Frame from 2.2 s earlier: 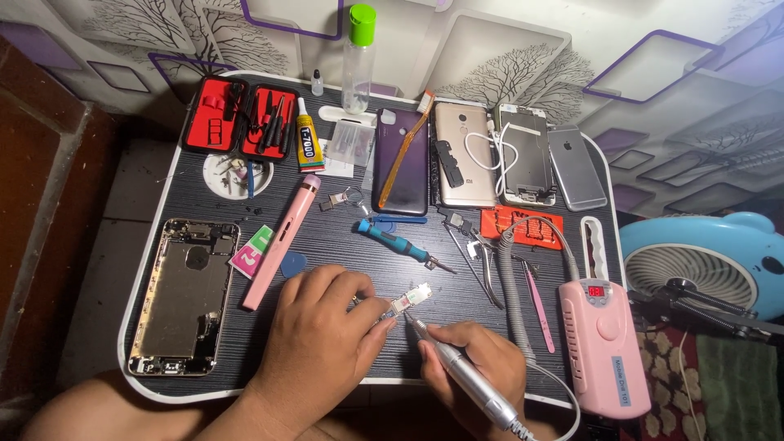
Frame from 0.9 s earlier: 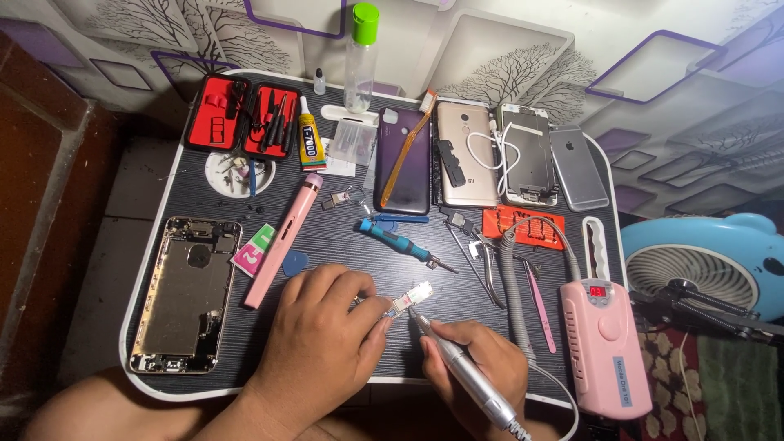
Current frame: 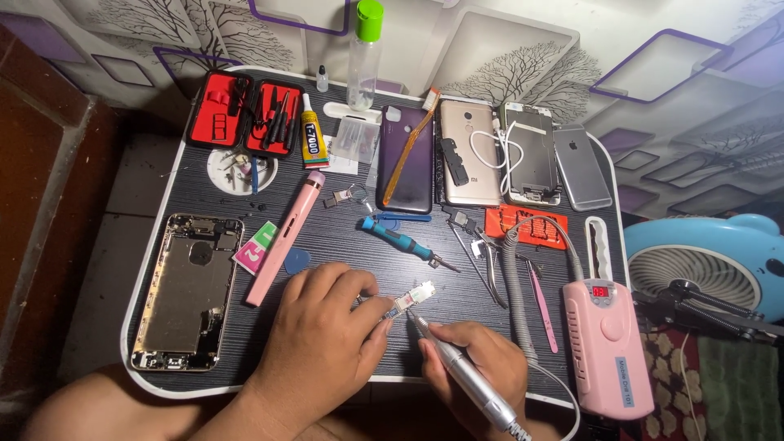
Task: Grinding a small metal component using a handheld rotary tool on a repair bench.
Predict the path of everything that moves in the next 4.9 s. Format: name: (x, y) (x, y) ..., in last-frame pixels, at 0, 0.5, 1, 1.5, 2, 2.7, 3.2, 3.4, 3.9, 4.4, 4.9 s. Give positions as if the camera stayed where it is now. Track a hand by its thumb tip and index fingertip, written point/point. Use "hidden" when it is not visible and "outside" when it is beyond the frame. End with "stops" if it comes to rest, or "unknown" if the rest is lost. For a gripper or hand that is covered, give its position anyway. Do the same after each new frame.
silver rotary tool handpiece: (464, 372) (464, 373) (463, 374) (463, 374) (466, 374) (503, 364) (492, 335) (491, 336) stops
right hand: (421, 342)/(434, 334) (421, 341)/(434, 334) (420, 344)/(431, 335) (419, 345)/(432, 333) (422, 343)/(433, 333) (455, 337)/(452, 329) (443, 312)/(445, 321) (441, 314)/(443, 320) (439, 314)/(441, 321) stops

